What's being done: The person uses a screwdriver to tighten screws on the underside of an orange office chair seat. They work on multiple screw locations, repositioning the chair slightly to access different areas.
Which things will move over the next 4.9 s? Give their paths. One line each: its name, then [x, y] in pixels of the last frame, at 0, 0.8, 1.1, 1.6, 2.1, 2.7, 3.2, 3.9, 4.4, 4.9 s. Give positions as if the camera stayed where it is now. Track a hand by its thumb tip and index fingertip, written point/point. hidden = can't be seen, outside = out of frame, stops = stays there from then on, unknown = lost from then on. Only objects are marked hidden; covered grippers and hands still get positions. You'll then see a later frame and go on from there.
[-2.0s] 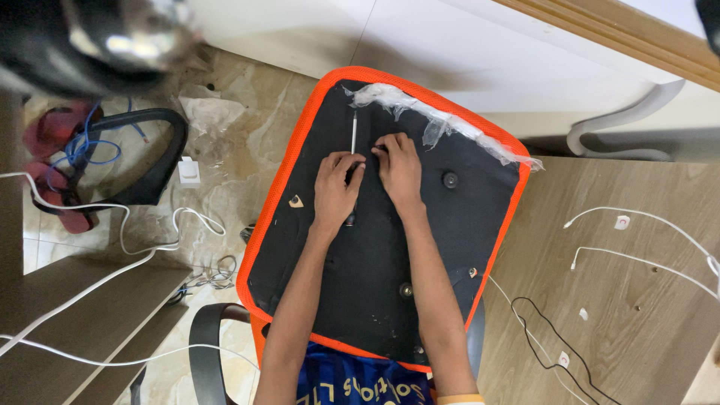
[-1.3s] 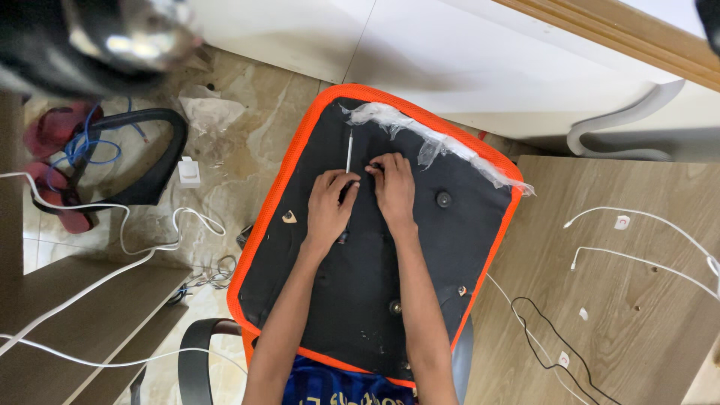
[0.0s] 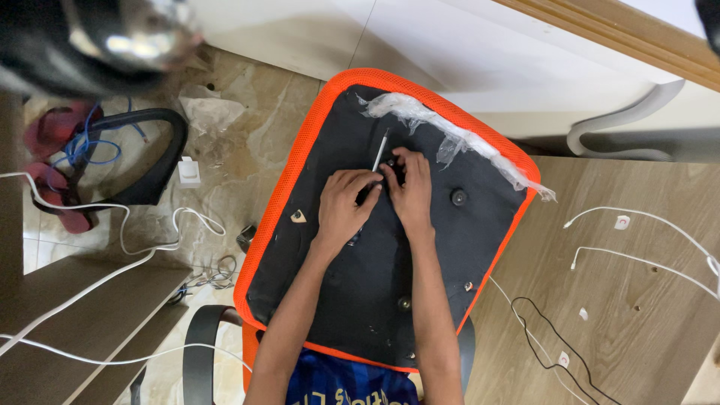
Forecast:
red and black screwdriver: [370, 183] [370, 183] [370, 183] [370, 183] [370, 183] [370, 185] [374, 202] [458, 174] [444, 158] [427, 148]
left hand: [377, 187]/[377, 175] [389, 189]/[392, 177] [387, 186]/[390, 173] [382, 184]/[385, 171] [381, 185]/[384, 172] [378, 180]/[381, 164] [372, 178]/[384, 172] [379, 180]/[386, 170] [378, 176]/[382, 163] [379, 172]/[374, 156]
right hand: [385, 167]/[393, 157] [400, 172]/[405, 162] [396, 168]/[404, 158] [394, 167]/[397, 155] [391, 163]/[398, 157] [388, 174]/[394, 152] [377, 194]/[370, 180] [440, 167]/[438, 157] [417, 156]/[423, 142] [404, 150]/[411, 146]

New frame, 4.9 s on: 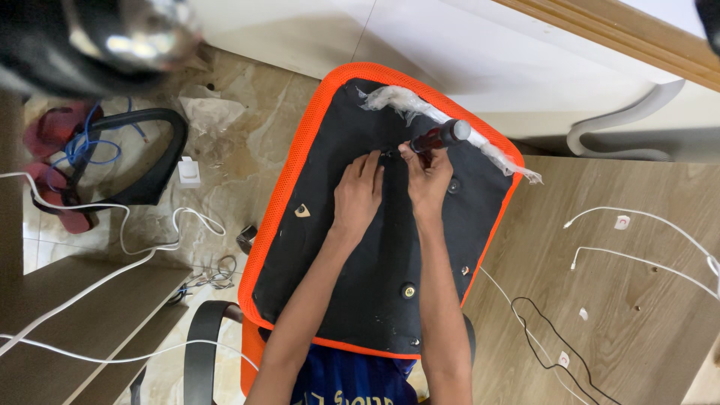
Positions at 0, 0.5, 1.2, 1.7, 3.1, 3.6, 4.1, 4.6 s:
red and black screwdriver: [429, 139] [445, 147] [442, 132] [415, 141] [405, 141] [420, 130] [434, 138] [425, 139]
left hand: [380, 168]/[375, 151] [391, 164]/[379, 146] [383, 154]/[391, 144] [382, 158]/[392, 144] [377, 163]/[386, 148] [389, 155]/[394, 137] [393, 161]/[398, 142] [389, 162]/[397, 143]
right hand: [405, 146]/[412, 143] [404, 149]/[405, 147] [402, 145]/[402, 140] [392, 147]/[400, 144] [389, 149]/[387, 141] [397, 146]/[399, 139] [403, 144]/[409, 146] [398, 146]/[402, 140]

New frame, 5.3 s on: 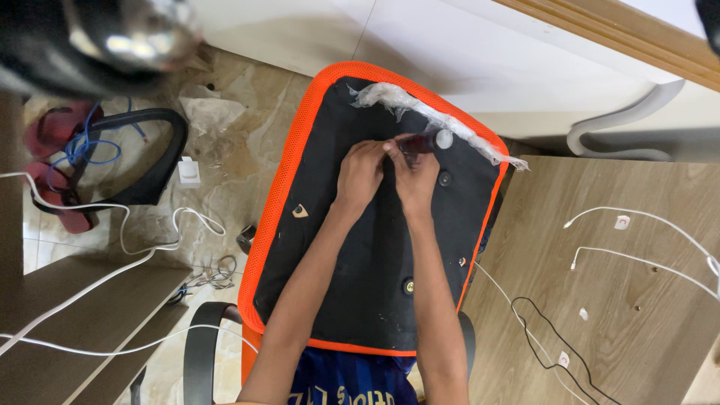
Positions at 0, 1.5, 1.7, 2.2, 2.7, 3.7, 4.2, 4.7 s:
red and black screwdriver: [419, 143] [424, 127] [423, 130] [426, 133] [413, 127] [421, 126] stops
right hand: [389, 146]/[396, 140] [404, 136]/[412, 122] [398, 140]/[410, 120] [401, 146]/[410, 122] [399, 147]/[402, 125] [402, 140]/[408, 122] [402, 139]/[408, 124] [402, 139]/[414, 115]

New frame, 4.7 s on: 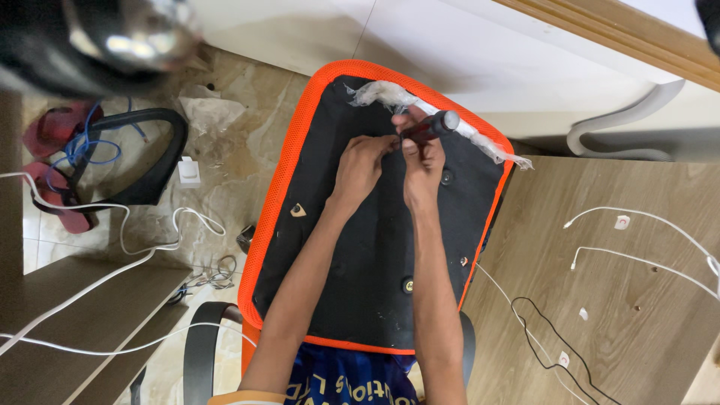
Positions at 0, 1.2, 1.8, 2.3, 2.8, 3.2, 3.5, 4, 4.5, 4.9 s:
right hand: [404, 138]/[416, 115] [398, 145]/[395, 125] [398, 140]/[401, 133] [405, 136]/[407, 127] [402, 146]/[406, 124] [399, 140]/[408, 136] [400, 134]/[410, 132] [408, 143]/[411, 123] [399, 136]/[405, 127] [415, 133]/[418, 126]

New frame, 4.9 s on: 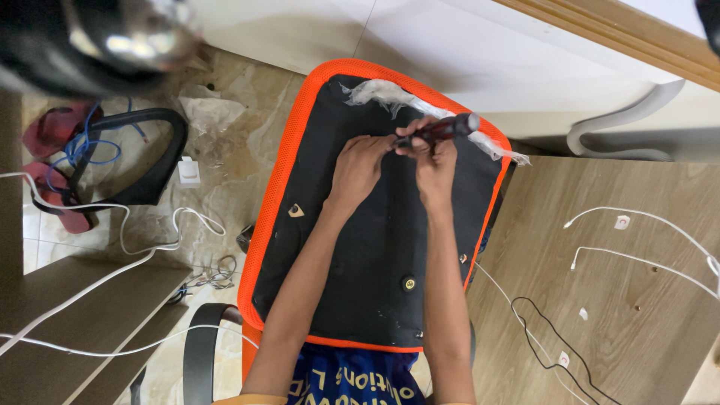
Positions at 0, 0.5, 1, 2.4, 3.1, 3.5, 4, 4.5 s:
orange-edged black chair seat: [372, 206] [372, 206] [372, 206] [367, 206] [354, 206] [359, 205] [374, 205] [354, 203]
red and black screwdriver: [434, 133] [413, 123] [421, 128] [460, 153] [499, 169] [501, 171] [506, 222] [489, 202]
left hand: [380, 151]/[394, 137] [380, 148]/[383, 138] [381, 148]/[386, 139] [382, 162]/[380, 147] [337, 155]/[344, 147] [427, 204]/[432, 199] [440, 207]/[447, 202] [428, 188]/[432, 183]
right hand: [414, 132]/[417, 125] [391, 133]/[404, 115] [403, 137]/[407, 122] [460, 150]/[455, 143] [493, 169]/[492, 162] [506, 161]/[495, 155] [509, 215]/[500, 214] [492, 194]/[482, 193]

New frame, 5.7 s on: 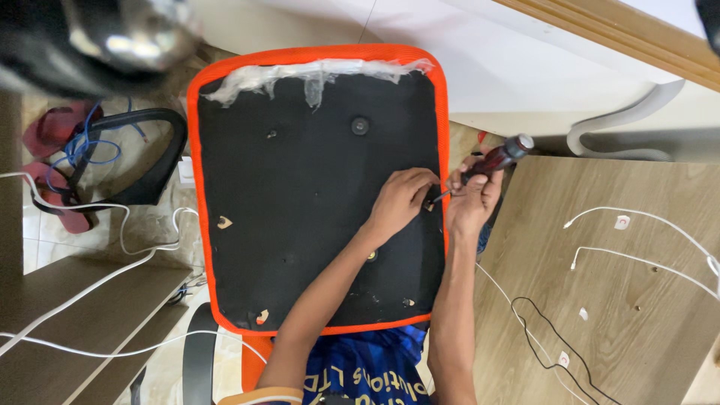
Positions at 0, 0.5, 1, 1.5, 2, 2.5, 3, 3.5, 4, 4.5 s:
orange-edged black chair seat: [322, 189] [291, 185] [303, 183] [304, 182] [304, 182] [295, 182] [279, 185] stops
red and black screwdriver: [484, 169] [424, 162] [452, 172] [437, 177] [420, 177] [409, 165] [390, 165] [371, 174] [382, 173] [375, 169]
small black round spacer with screw: [431, 197] [396, 187] [409, 191] hidden hidden hidden hidden hidden hidden hidden
left hand: [427, 187]/[434, 180] [385, 180]/[396, 169] [396, 188]/[414, 179] [408, 200]/[413, 197] [394, 199]/[401, 194] [384, 191]/[394, 188] [369, 190]/[374, 183] [374, 193]/[375, 183] stops
right hand: [481, 178]/[483, 153] [429, 177]/[416, 152] [459, 186]/[447, 162] [440, 190]/[432, 160] [415, 188]/[411, 174] [400, 183]/[402, 162] [379, 181]/[391, 160] [373, 190]/[377, 169] [372, 185]/[386, 165] [379, 184]/[379, 165]

